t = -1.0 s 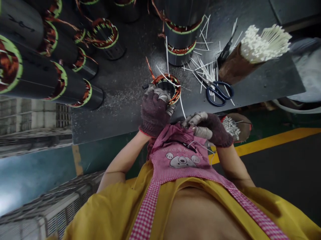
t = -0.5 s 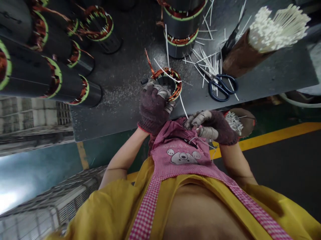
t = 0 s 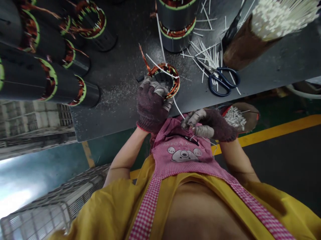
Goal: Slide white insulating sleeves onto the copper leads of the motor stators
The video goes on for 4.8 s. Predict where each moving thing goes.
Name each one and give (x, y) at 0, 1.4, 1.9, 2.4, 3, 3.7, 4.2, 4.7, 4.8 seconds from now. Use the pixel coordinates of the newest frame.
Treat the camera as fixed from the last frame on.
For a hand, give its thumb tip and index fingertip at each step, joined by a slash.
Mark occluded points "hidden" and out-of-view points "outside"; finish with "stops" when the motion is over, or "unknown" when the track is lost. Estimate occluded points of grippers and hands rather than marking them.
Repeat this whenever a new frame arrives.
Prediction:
white insulating sleeve: (178, 109) (177, 111) (180, 120) (186, 117) (173, 97) (175, 98) (176, 99) stops
left hand: (173, 99)/(167, 93) (172, 100)/(172, 96) (174, 101)/(172, 98) (168, 97)/(166, 92) (175, 98)/(168, 93) (172, 94)/(171, 94) (174, 97)/(173, 98) (175, 94)/(172, 92) (174, 95)/(172, 92)
right hand: (191, 136)/(190, 130) (194, 139)/(194, 134) (171, 111)/(175, 113) (175, 107)/(180, 112) (174, 104)/(175, 109) (176, 106)/(176, 107) (172, 99)/(178, 103) (196, 79)/(188, 83) (183, 90)/(184, 90)

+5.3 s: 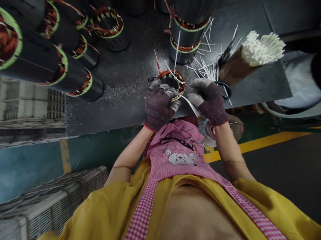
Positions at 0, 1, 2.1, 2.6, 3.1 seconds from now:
blue-handled scissors: (224, 89) (212, 85) (200, 95) (211, 88) (197, 77)
left hand: (178, 101)/(177, 96) (175, 93)/(174, 88) (180, 97)/(175, 81) (177, 99)/(177, 89) (171, 100)/(174, 94)
right hand: (188, 93)/(185, 89) (214, 95)/(219, 94) (208, 104)/(216, 100) (211, 93)/(215, 88) (202, 88)/(207, 80)

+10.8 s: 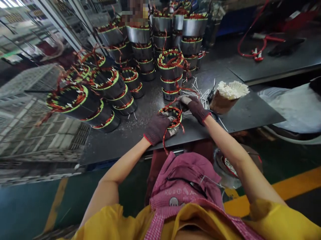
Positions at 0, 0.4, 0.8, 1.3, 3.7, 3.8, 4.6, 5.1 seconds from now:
left hand: (176, 129)/(174, 121) (178, 128)/(177, 122) (170, 131)/(168, 120) (169, 130)/(171, 126) (158, 120)/(153, 117) (162, 122)/(159, 119) (179, 122)/(177, 123) (178, 128)/(174, 117)
right hand: (178, 99)/(177, 104) (182, 105)/(183, 108) (180, 108)/(178, 103) unknown

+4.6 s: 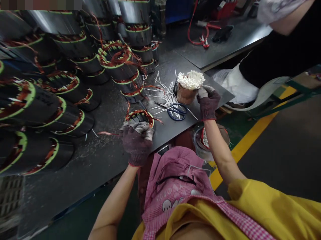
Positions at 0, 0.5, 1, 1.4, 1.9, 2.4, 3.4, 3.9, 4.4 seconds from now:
copper-wound motor stator: (140, 123) (141, 126) (141, 126) (140, 125) (140, 125) (141, 124) (140, 124) (140, 124) (144, 129)
white insulating sleeve: hidden (159, 131) (154, 135) (155, 130) (155, 131) (159, 128) (158, 124) (165, 113) (171, 102)
left hand: (150, 128)/(148, 129) (152, 134)/(143, 123) (153, 134)/(144, 125) (151, 129)/(148, 128) (152, 130)/(150, 131) (152, 128)/(149, 127) (152, 132)/(149, 129) (155, 130)/(151, 127) (144, 139)/(148, 138)

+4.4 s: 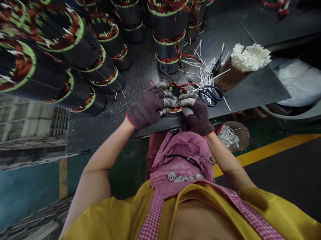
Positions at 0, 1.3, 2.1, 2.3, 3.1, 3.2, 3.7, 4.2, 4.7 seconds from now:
copper-wound motor stator: (174, 100) (169, 96) stops
white insulating sleeve: (213, 79) (196, 88) (196, 88) hidden hidden hidden hidden hidden hidden
white insulating sleeve: hidden hidden (181, 109) (188, 106) (183, 110) (184, 110) (179, 106) (178, 108) (180, 109)
left hand: (171, 110)/(174, 111) (178, 107)/(176, 104) (177, 110)/(171, 106) (177, 110)/(172, 106) (175, 104)/(172, 95) (176, 103)/(175, 100) (177, 103)/(175, 105) (177, 105)/(176, 105) (177, 106)/(176, 106)
right hand: (184, 108)/(176, 106) (240, 89)/(234, 85) (191, 137)/(192, 134) (194, 141)/(197, 136) (185, 112)/(180, 111) (186, 111)/(182, 111) (179, 105)/(181, 109) stops

